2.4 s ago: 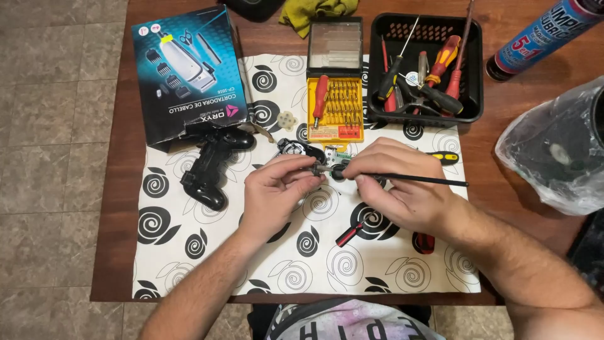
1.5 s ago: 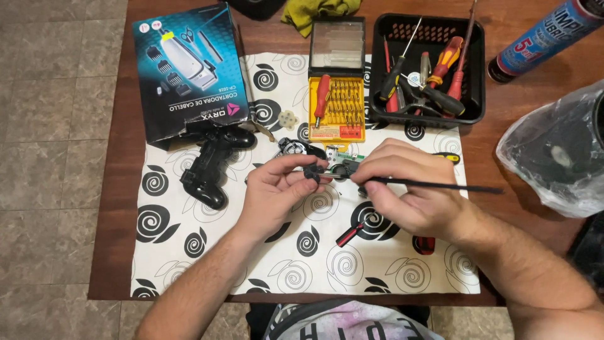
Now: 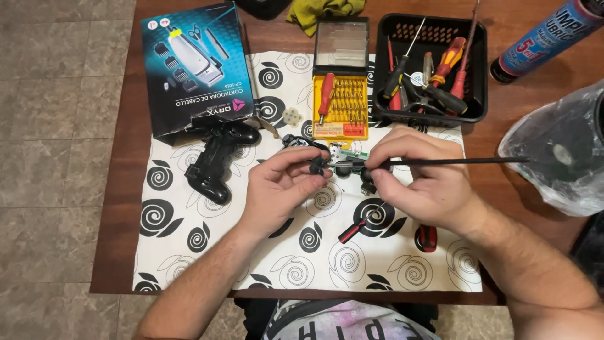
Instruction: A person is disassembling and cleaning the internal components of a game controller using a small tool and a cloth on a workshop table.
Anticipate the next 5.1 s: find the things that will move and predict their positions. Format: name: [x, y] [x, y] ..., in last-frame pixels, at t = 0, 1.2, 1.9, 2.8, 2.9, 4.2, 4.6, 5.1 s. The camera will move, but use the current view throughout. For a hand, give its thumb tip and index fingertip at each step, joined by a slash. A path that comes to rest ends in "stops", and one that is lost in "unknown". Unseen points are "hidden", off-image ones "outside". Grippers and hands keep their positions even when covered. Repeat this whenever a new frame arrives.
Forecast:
long thin black paintbrush: [427, 162] [439, 145] [444, 184] [443, 177] [443, 177] [440, 168] [438, 164] [442, 161]
small black controller button piece: [318, 166] [331, 159] [337, 166] [335, 159] [335, 160] [340, 164] stops
left hand: [322, 181]/[317, 152] [333, 170]/[325, 145] [337, 178]/[330, 152] [336, 177]/[329, 144] [336, 177]/[330, 144] [336, 176]/[333, 149] stops
right hand: [373, 165]/[368, 167] [379, 156]/[375, 155] [374, 173]/[372, 178] [386, 161]/[373, 166] [386, 161]/[372, 169] [378, 163]/[371, 172] stops

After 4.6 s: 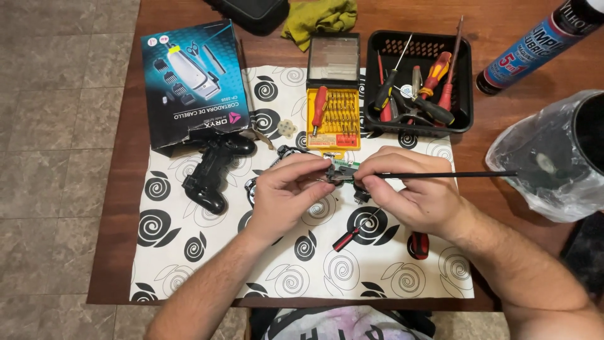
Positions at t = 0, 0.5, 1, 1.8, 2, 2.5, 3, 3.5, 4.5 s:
long thin black paintbrush: [423, 176] [427, 173] [429, 179] [423, 187] [419, 189] [420, 185] [428, 188] [419, 190] [419, 196]
left hand: [329, 185]/[325, 159] [329, 186]/[327, 161] [330, 188]/[328, 167] [319, 176]/[328, 158] [323, 179]/[331, 159] [332, 189]/[334, 161] [331, 186]/[333, 161] stops

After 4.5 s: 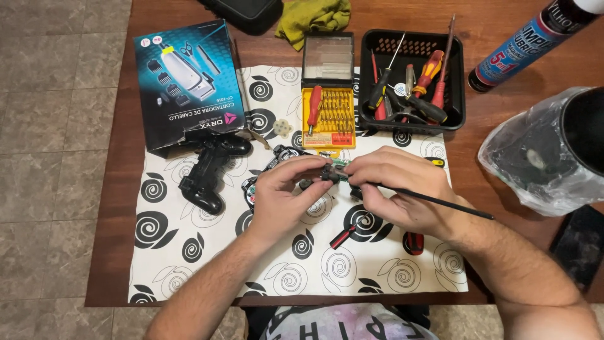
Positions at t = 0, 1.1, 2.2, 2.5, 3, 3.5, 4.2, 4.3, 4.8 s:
long thin black paintbrush: [412, 195] [417, 185] [422, 181] [416, 182] [404, 196] stops
left hand: [330, 183]/[324, 162] [331, 183]/[325, 162] [324, 182]/[325, 161] [326, 183]/[326, 163] [326, 180]/[323, 160] [323, 179]/[319, 158] [316, 175]/[315, 159] stops

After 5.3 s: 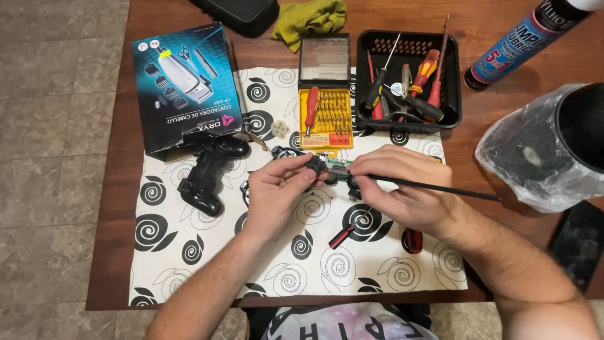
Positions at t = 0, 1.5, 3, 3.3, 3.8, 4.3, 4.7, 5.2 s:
long thin black paintbrush: [412, 183] [407, 182] [422, 161] [414, 170] [406, 176] [417, 177] [415, 173] [409, 181]
small black controller button piece: [316, 165] [323, 169] [326, 175] [327, 175] [327, 176] [322, 172] stops
left hand: [312, 174]/[311, 156] [318, 177]/[320, 160] [320, 181]/[318, 166] [321, 180]/[321, 167] [321, 180]/[324, 169] [312, 176]/[314, 163] stops
right hand: [356, 171]/[352, 176] [355, 170]/[346, 175] [363, 162]/[360, 166] [357, 168]/[354, 169] [354, 170]/[350, 173] [359, 164]/[352, 164] [359, 166]/[352, 166] [353, 169]/[347, 172]

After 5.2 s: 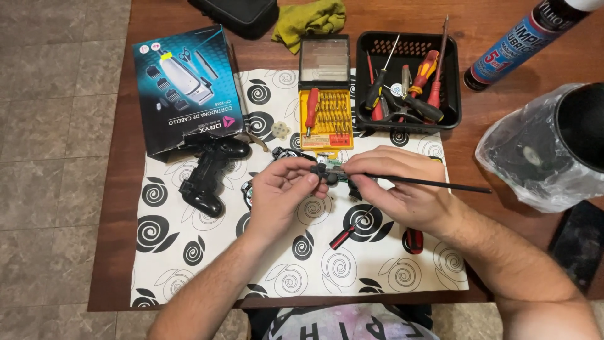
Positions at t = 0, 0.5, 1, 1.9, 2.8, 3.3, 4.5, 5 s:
long thin black paintbrush: [408, 180] [413, 168] [410, 169] [401, 180] [386, 196] stops
right hand: [352, 169]/[346, 172] [359, 164]/[353, 165] [358, 167]/[348, 167] [351, 170]/[342, 172] [342, 178]/[330, 180] [342, 180]/[329, 180] [345, 181]/[332, 183] [344, 182]/[331, 185]

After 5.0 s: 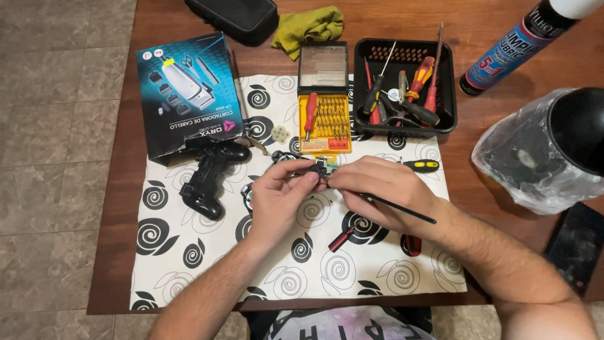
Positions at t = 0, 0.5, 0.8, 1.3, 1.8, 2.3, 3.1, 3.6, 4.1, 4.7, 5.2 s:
long thin black paintbrush: [379, 199] [394, 186] [396, 180] [400, 181] [393, 180] [403, 174] [398, 181] [408, 162] [393, 161] [432, 137] [396, 156]
left hand: [312, 177]/[312, 163] [310, 176]/[311, 161] [310, 175]/[311, 162] [307, 173]/[309, 161] [308, 173]/[311, 163] [309, 172]/[310, 160] [307, 171]/[309, 160] [305, 171]/[306, 160] [318, 179]/[322, 172] [307, 170]/[307, 165] [305, 170]/[303, 158]
right hand: [342, 184]/[329, 187] [350, 171]/[339, 176] [350, 170]/[340, 175] [351, 173]/[343, 180] [351, 168]/[341, 175] [353, 169]/[346, 173] [348, 173]/[338, 178] [358, 162]/[352, 164] [345, 171]/[340, 170] [370, 165]/[370, 166] [376, 164]/[361, 170]

